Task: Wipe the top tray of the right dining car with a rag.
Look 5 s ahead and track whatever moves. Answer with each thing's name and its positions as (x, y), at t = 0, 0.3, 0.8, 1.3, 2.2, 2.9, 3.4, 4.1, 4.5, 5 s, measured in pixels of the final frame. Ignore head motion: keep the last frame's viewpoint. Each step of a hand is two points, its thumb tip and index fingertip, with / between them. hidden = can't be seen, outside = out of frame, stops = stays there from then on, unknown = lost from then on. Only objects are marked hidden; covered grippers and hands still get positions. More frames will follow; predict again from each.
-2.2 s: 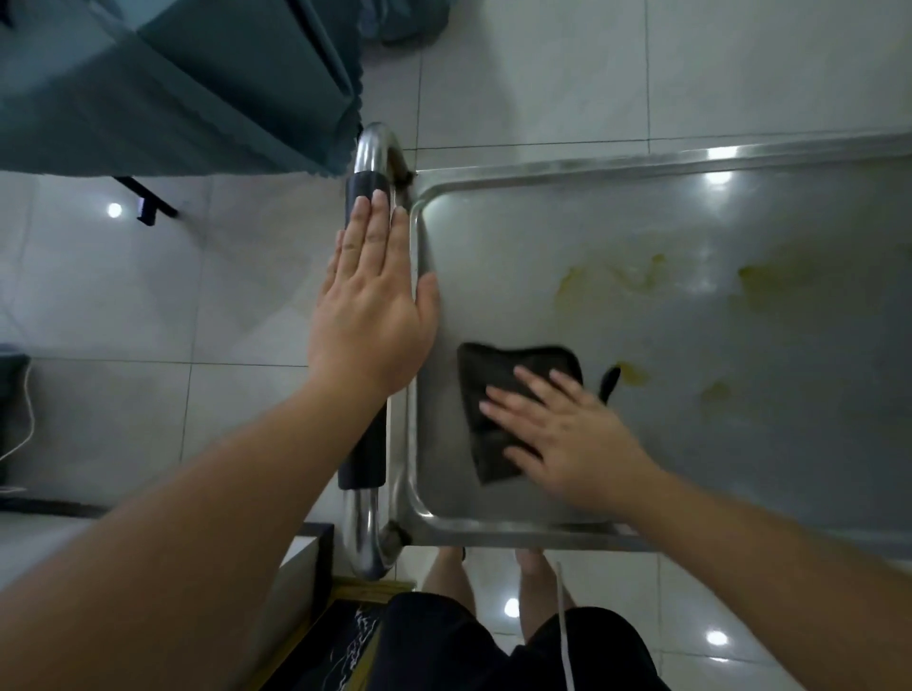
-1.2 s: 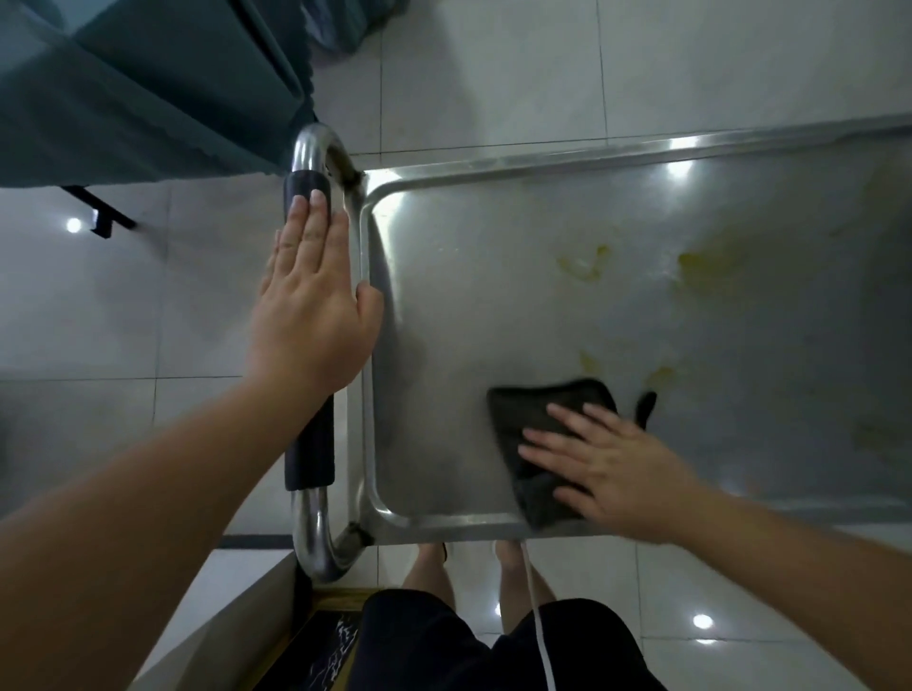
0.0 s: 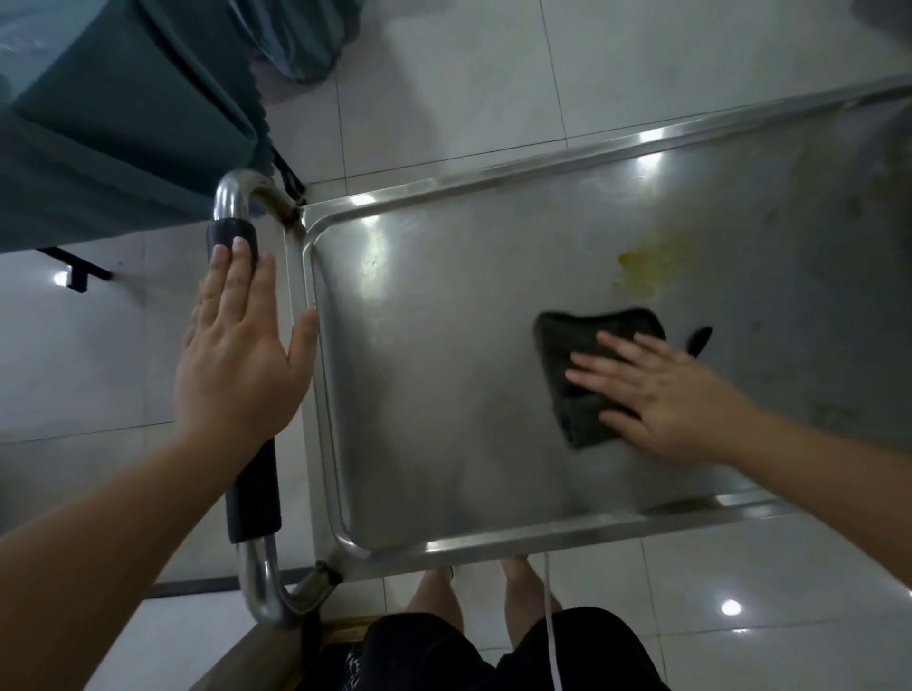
dark gray rag: (598, 370) (594, 177) (692, 449) (542, 469) (680, 394) (516, 312) (421, 296) (571, 176) (323, 220) (469, 448)
left hand: (308, 306)/(256, 249) (308, 307)/(253, 250) (310, 307)/(253, 246) (304, 303)/(250, 245) (297, 301)/(249, 243) (294, 301)/(250, 240) (292, 302)/(252, 241) (294, 305)/(252, 243) (286, 300)/(255, 246) (290, 313)/(260, 244)
right hand: (605, 415)/(577, 374) (566, 205)/(565, 170) (678, 498)/(659, 443) (503, 511)/(525, 454) (629, 395)/(666, 367) (501, 355)/(498, 313) (377, 322)/(409, 284) (519, 178)/(563, 156) (294, 275)/(299, 237) (460, 504)/(446, 448)

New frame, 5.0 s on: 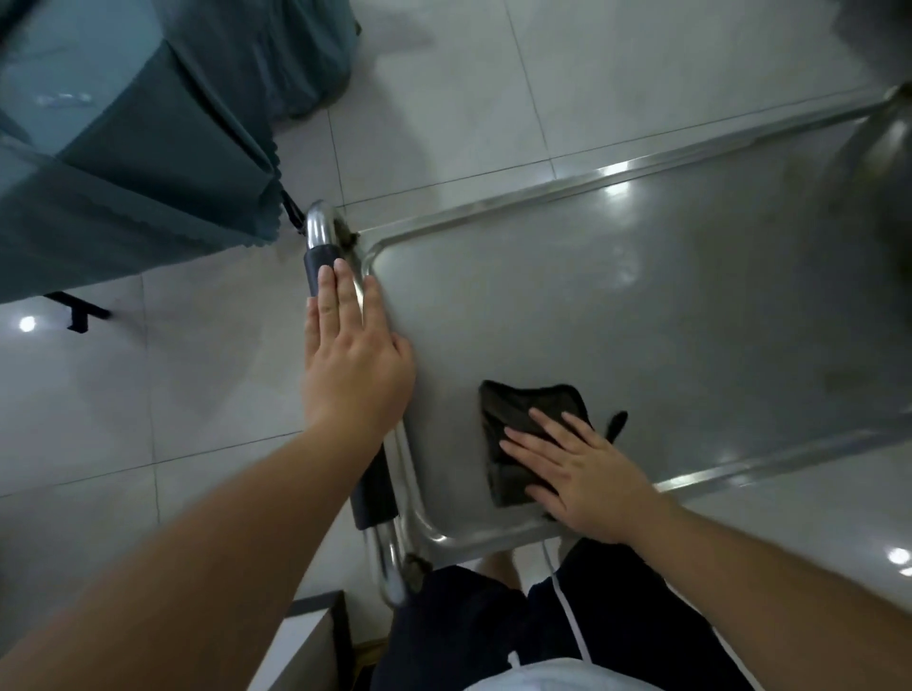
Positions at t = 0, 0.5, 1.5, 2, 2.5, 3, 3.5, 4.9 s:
dark gray rag: (530, 437) (671, 404) outside (721, 354) outside (677, 283) (807, 226) (818, 120)
left hand: (388, 324)/(357, 266) (486, 369)/(480, 320) (610, 332)/(576, 299) (608, 334)/(574, 301) stops
right hand: (529, 488)/(509, 439) (643, 444)/(643, 393) outside (695, 390)/(691, 346) (906, 247)/outside (677, 320)/(650, 286) (770, 241)/(788, 211) (799, 140)/(799, 105)

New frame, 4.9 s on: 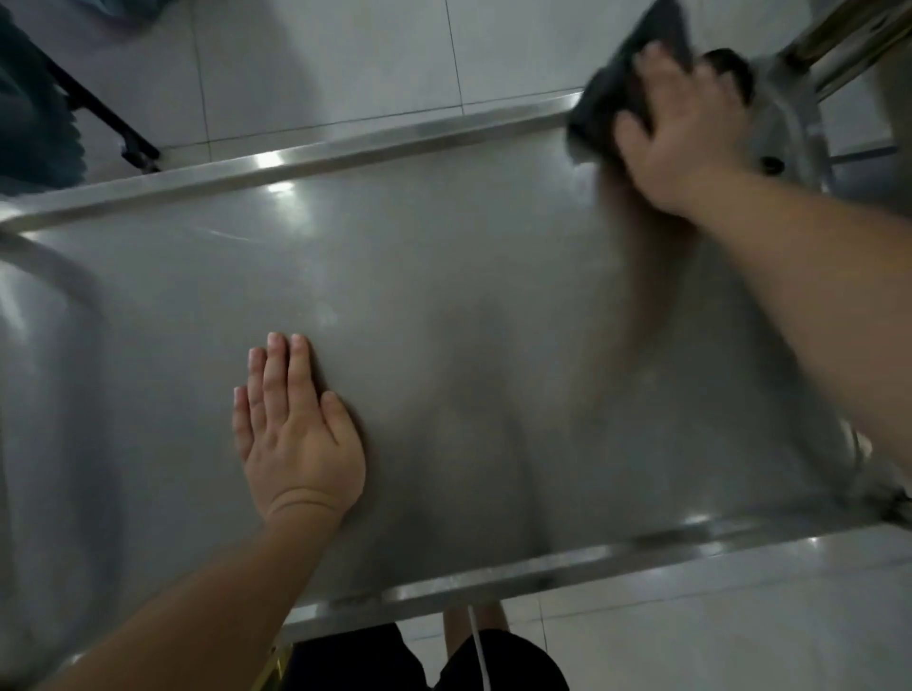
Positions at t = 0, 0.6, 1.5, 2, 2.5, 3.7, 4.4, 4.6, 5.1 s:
dark gray rag: (658, 93) (804, 442) (657, 178) (645, 405) (525, 139) (393, 156) (359, 337) (308, 176) (327, 507)
left hand: (322, 398)/(286, 340) (325, 397)/(288, 339) (326, 395)/(286, 339) (324, 397)/(285, 341) (327, 396)/(287, 339) (221, 412)/(193, 351) (239, 413)/(204, 353) stops
right hand: (624, 122)/(644, 65) (762, 469)/(794, 409) (616, 213)/(638, 158) (602, 449)/(609, 387) (480, 165)/(502, 110) (348, 193)/(366, 131) (319, 395)/(334, 328) (243, 232)/(301, 160) (283, 580)/(302, 498)

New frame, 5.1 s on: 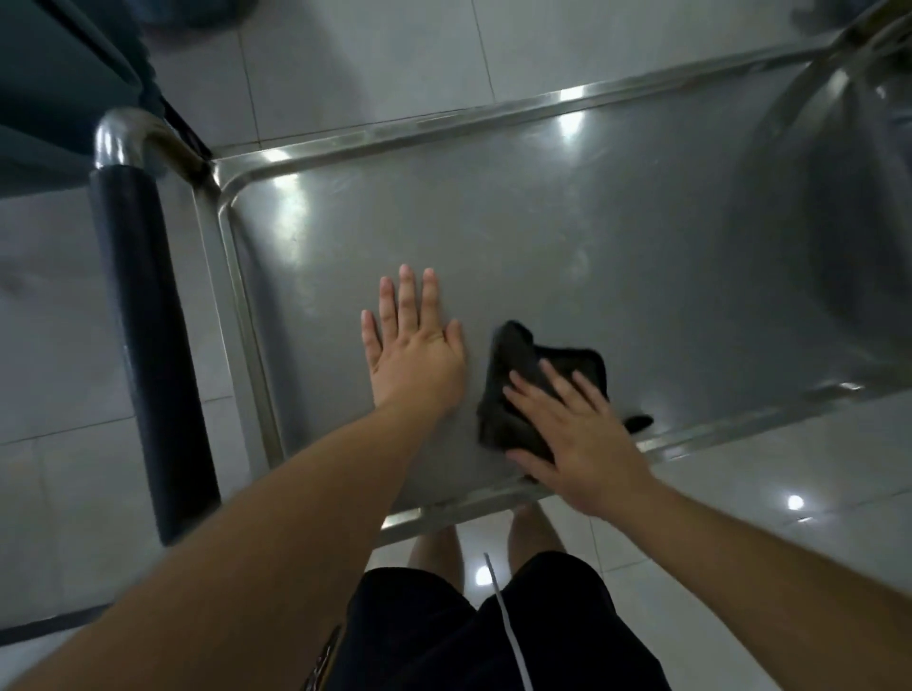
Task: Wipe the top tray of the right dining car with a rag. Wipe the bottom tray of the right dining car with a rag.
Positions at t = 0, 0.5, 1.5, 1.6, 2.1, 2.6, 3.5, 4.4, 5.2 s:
dark gray rag: (539, 390) (519, 484) (580, 608) (566, 615) (500, 607) (426, 509) (350, 439) (442, 396) (526, 334)
left hand: (449, 323)/(422, 273) (438, 402)/(419, 371) (516, 689)/(483, 631) outside/(467, 638) outside/(419, 649) (381, 570)/(362, 550) (316, 496)/(315, 507) stops
right hand: (511, 450)/(509, 389) (508, 539)/(504, 492) (577, 640)/(580, 594) (563, 646)/(567, 602) (489, 625)/(506, 602) (428, 523)/(441, 496) (335, 472)/(321, 442) (415, 417)/(424, 382) (497, 337)/(517, 315)

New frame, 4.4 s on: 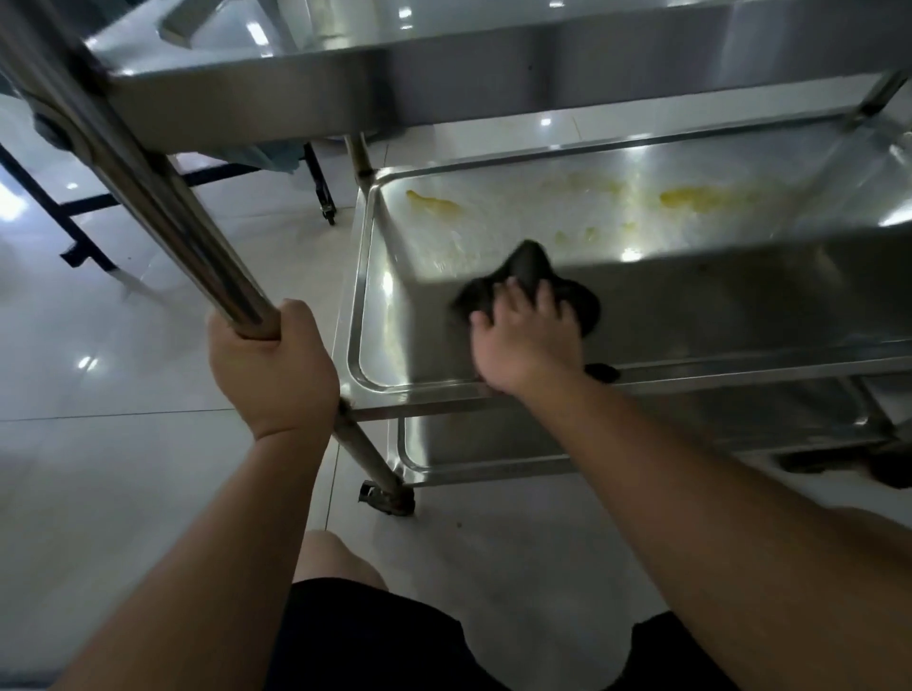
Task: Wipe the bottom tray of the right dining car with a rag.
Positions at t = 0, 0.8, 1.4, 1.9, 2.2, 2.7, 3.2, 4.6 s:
dark gray rag: (527, 296) (665, 240) (402, 328) (381, 245) (370, 326) (586, 323) (638, 314) outside
left hand: (281, 308)/(266, 325) (284, 308)/(269, 325) (285, 305)/(283, 311) (284, 304)/(280, 307) (284, 309)/(272, 327) (287, 304)/(275, 319) (400, 447)/(372, 449) (695, 304)/(640, 278)
right hand: (480, 310)/(502, 284) (619, 233)/(648, 228) (381, 350)/(373, 314) (342, 261)/(356, 243) (332, 365)/(323, 331) (562, 343)/(562, 310) (606, 332)/(606, 301) outside

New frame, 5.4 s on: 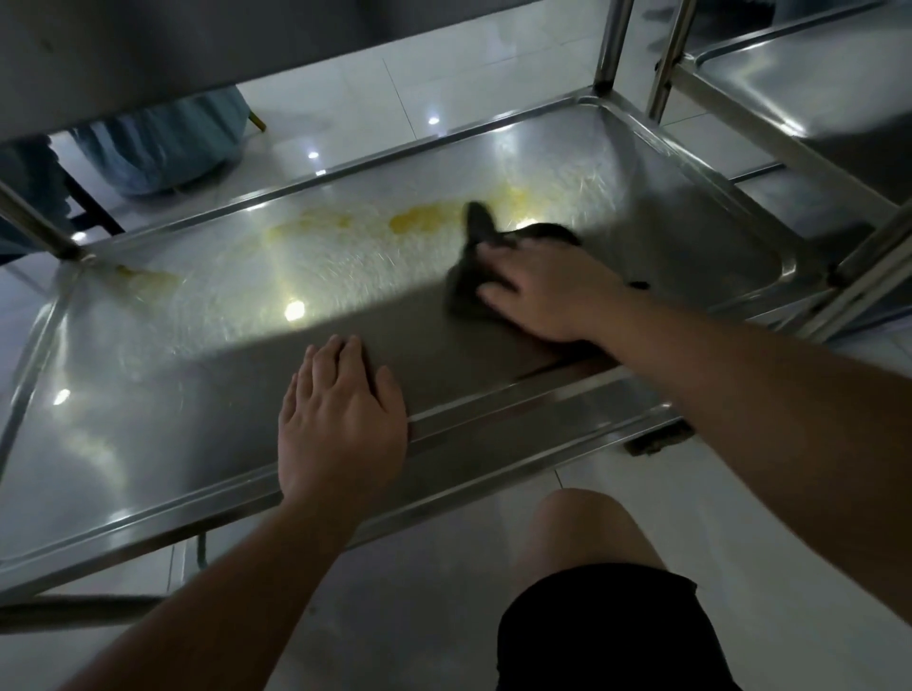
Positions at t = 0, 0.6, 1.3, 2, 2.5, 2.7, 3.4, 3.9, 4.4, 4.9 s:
dark gray rag: (504, 264) (459, 242) (731, 237) (496, 331) (288, 297) (147, 375) (256, 411) (183, 477) (49, 686) hidden
left hand: (383, 366)/(351, 336) (379, 365)/(326, 328) (382, 364)/(327, 332) (213, 410)/(207, 384) (101, 461)/(88, 436) (89, 465)/(81, 432) (93, 465)/(84, 437) (97, 462)/(82, 433) outside unknown
right hand: (482, 284)/(484, 246) (418, 258)/(436, 234) (680, 234)/(715, 215) (464, 351)/(487, 310) (233, 324)/(271, 287) (96, 411)/(123, 360) (184, 471)/(241, 397) (155, 550)/(157, 488) outside unknown

